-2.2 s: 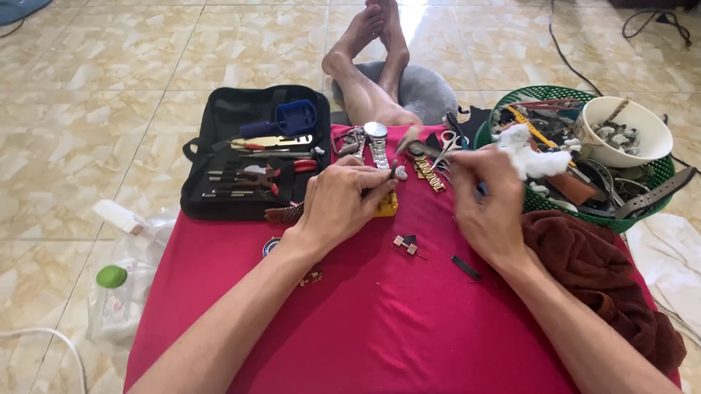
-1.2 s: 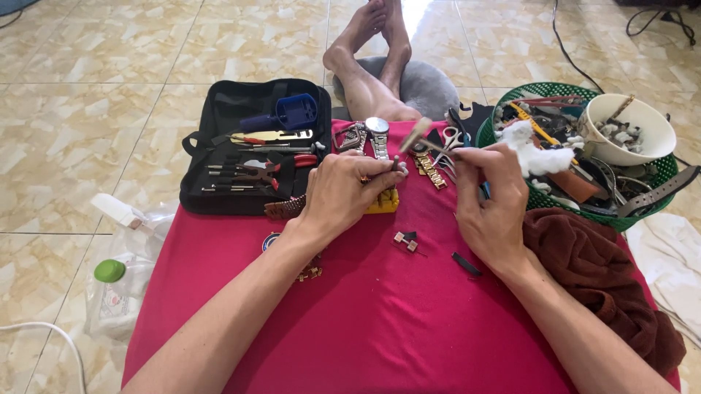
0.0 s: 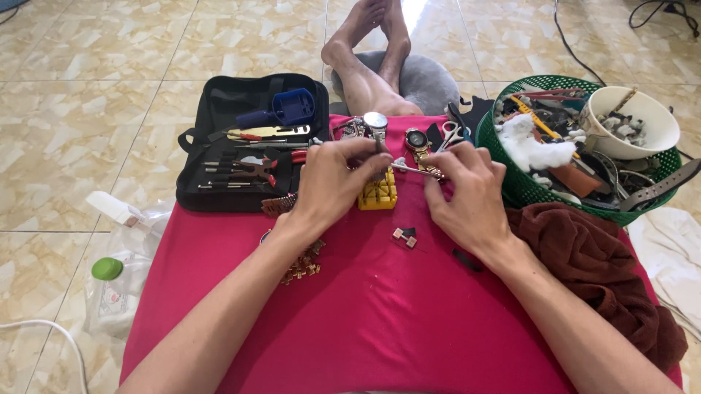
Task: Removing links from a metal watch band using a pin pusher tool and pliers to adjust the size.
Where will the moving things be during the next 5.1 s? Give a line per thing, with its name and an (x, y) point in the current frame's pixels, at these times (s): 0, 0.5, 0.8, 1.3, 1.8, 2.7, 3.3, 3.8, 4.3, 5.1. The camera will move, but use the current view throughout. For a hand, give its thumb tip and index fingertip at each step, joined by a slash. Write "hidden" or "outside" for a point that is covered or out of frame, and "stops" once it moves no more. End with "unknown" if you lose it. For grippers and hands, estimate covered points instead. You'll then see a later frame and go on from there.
small watchmaker's hammer: (425, 172) (475, 188) stops
metal pin punch: (380, 147) (366, 131) (369, 137) (362, 134) (358, 131) (367, 147) (369, 152) (365, 152) hidden hidden
rose-gold metal link watch: (282, 205) (367, 172) (372, 177) (369, 171) (366, 174) (375, 185) (374, 186) (375, 181) (382, 173) (383, 181)
left hand: (386, 161)/(388, 153) (379, 145)/(380, 137) (385, 149)/(386, 144) (378, 147)/(374, 147) (377, 140)/(372, 152) (387, 166)/(386, 153) (386, 170)/(386, 155) (380, 167)/(380, 161) (385, 166)/(387, 159) (384, 174)/(389, 163)
right hand: (428, 181)/(422, 164) (394, 173)/(389, 174) (400, 183)/(397, 184) (404, 221)/(408, 219) (381, 176)/(379, 179) (399, 177)/(399, 168) (394, 187)/(391, 173) (393, 173)/(389, 166) (403, 178)/(398, 168) (396, 210)/(398, 177)

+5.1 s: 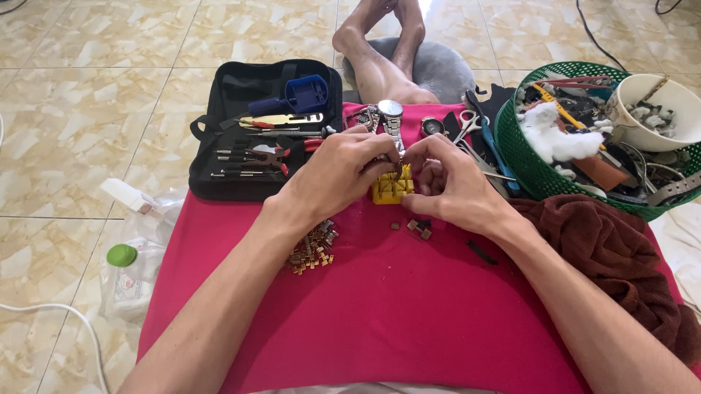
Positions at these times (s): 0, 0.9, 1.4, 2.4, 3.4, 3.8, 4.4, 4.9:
small watchmaker's hammer: (491, 175) (491, 175) (491, 175) (491, 175) (491, 175) (491, 175) (491, 175) (433, 159)
metal pin punch: hidden (387, 155) (383, 139) (397, 143) (395, 141) (396, 141) (396, 143) (404, 153)
rose-gold metal link watch: (392, 171) (398, 172) (395, 174) (396, 175) (393, 176) (392, 176) (392, 177) (394, 186)
left hand: (393, 163)/(399, 152) (402, 173)/(399, 164) (403, 158)/(402, 151) (405, 158)/(407, 144) (405, 146)/(405, 144) (405, 149)/(403, 148) (402, 148)/(400, 154) (410, 157)/(407, 161)
right hand: (405, 201)/(408, 167) (422, 184)/(411, 173) (419, 181)/(413, 172) (417, 175)/(409, 169) (416, 176)/(409, 172) (413, 174)/(406, 171) (414, 175)/(405, 169) (434, 161)/(426, 150)

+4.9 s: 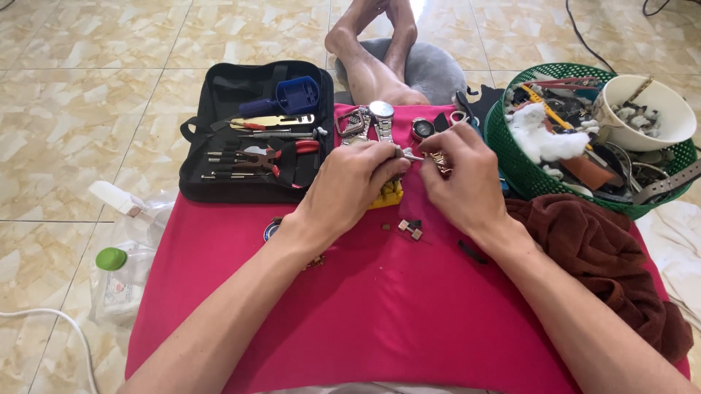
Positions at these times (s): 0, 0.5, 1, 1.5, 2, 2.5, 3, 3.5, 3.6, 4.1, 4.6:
small watchmaker's hammer: (425, 160) (432, 141) (445, 137) (439, 149) (447, 142) (449, 146) (437, 148) (445, 144) (446, 143) (436, 162) (489, 182)
metal pin punch: (399, 153) (397, 150) (396, 155) (395, 154) (395, 156) (396, 155) (396, 156) (400, 164) (399, 162) (391, 150) (382, 136)
rose-gold metal link watch: (389, 186) (387, 182) (385, 188) (384, 188) (383, 189) (386, 189) (387, 188) (386, 190) (385, 189) (383, 184) (387, 172)
left hand: (404, 157)/(401, 161) (400, 152)/(399, 141) (401, 168)/(394, 166) (401, 168)/(398, 164) (399, 169)/(391, 170) (405, 163)/(404, 164) (400, 163)/(401, 167) (402, 173)/(402, 166) (399, 174)/(398, 166) (394, 167)/(396, 163) (391, 156)/(392, 153)
right hand: (429, 161)/(421, 150) (439, 148)/(433, 143) (458, 153)/(448, 140) (452, 158)/(441, 152) (463, 154)/(451, 147) (467, 152)/(455, 143) (453, 158)/(442, 153) (453, 154)/(445, 146) (452, 153)/(446, 143) (415, 177)/(409, 156) (394, 182)/(392, 176)

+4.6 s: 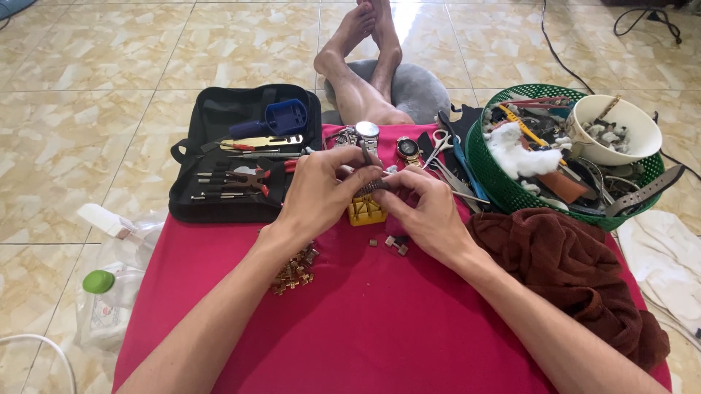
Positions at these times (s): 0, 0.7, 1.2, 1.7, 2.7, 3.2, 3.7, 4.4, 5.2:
metal pin punch: (366, 153) (356, 149) (357, 153) (349, 148) (358, 162) hidden hidden hidden hidden
left hand: (375, 172)/(376, 169) (365, 163)/(366, 157) (368, 167)/(369, 161) (367, 159)/(363, 160) (371, 178)/(371, 170) (367, 176)/(374, 168) (371, 181)/(381, 173) (370, 172)/(371, 164) (365, 167)/(367, 160)
right hand: (379, 197)/(377, 190) (398, 243)/(405, 240) (396, 190)/(390, 176) (378, 196)/(371, 193) (379, 192)/(376, 182) (371, 222)/(376, 161) (377, 209)/(373, 177) (385, 189)/(382, 179) (368, 215)/(374, 176)

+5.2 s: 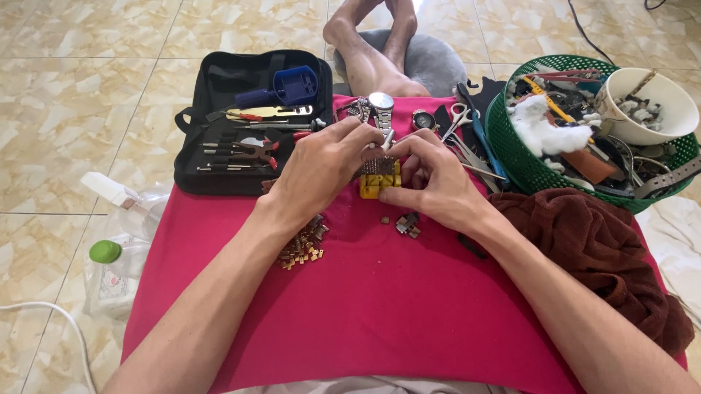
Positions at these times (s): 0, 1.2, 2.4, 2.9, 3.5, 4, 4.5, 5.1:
small watchmaker's hammer: (471, 167) (471, 167) (471, 167) (471, 167) (471, 167) (433, 151) stops
metal pin punch: hidden (384, 141) (386, 136) (388, 136) (391, 137) (398, 142) stops
rose-gold metal link watch: (378, 166) (385, 172) (384, 171) (385, 170) (385, 170) (389, 175) stops
left hand: (379, 146)/(381, 138) (387, 154)/(395, 146) (391, 146)/(388, 151) (395, 144)/(388, 151) (394, 147)/(388, 154) (401, 152)/(393, 150) stops
right hand: (380, 197)/(387, 157) (403, 171)/(400, 162) (401, 170)/(398, 162) (401, 169)/(398, 164) (402, 170)/(397, 165) (427, 153)/(421, 145) (430, 153)/(422, 147) (427, 157)/(421, 151)

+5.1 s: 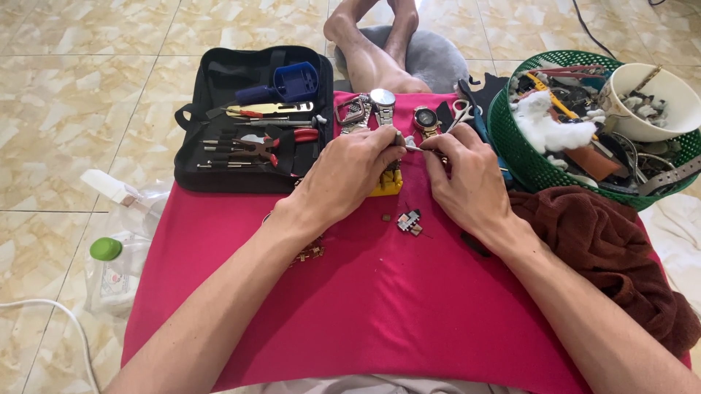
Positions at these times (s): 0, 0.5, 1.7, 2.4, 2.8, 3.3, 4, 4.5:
small watchmaker's hammer: (432, 152) (427, 137) (446, 127) (446, 124) (422, 161) (421, 160) (418, 157) hidden
metal pin punch: (399, 140) (396, 142) (396, 141) (395, 146) (384, 135) (365, 113) stops
rose-gold metal link watch: (389, 173) (385, 177) (384, 177) (383, 178) (377, 167) (369, 153) stops
left hand: (399, 147)/(397, 143) (397, 149)/(397, 146) (393, 159)/(404, 139) (398, 161)/(398, 150) (391, 152)/(390, 144) (374, 130)/(374, 120) (378, 133)/(378, 121) (383, 132)/(375, 128)
right hand: (427, 154)/(421, 148) (441, 149)/(432, 139) (466, 135)/(450, 131) (463, 135)/(452, 130) (428, 166)/(429, 152) (384, 166)/(384, 158) (417, 222)/(413, 219) (382, 162)/(380, 159)

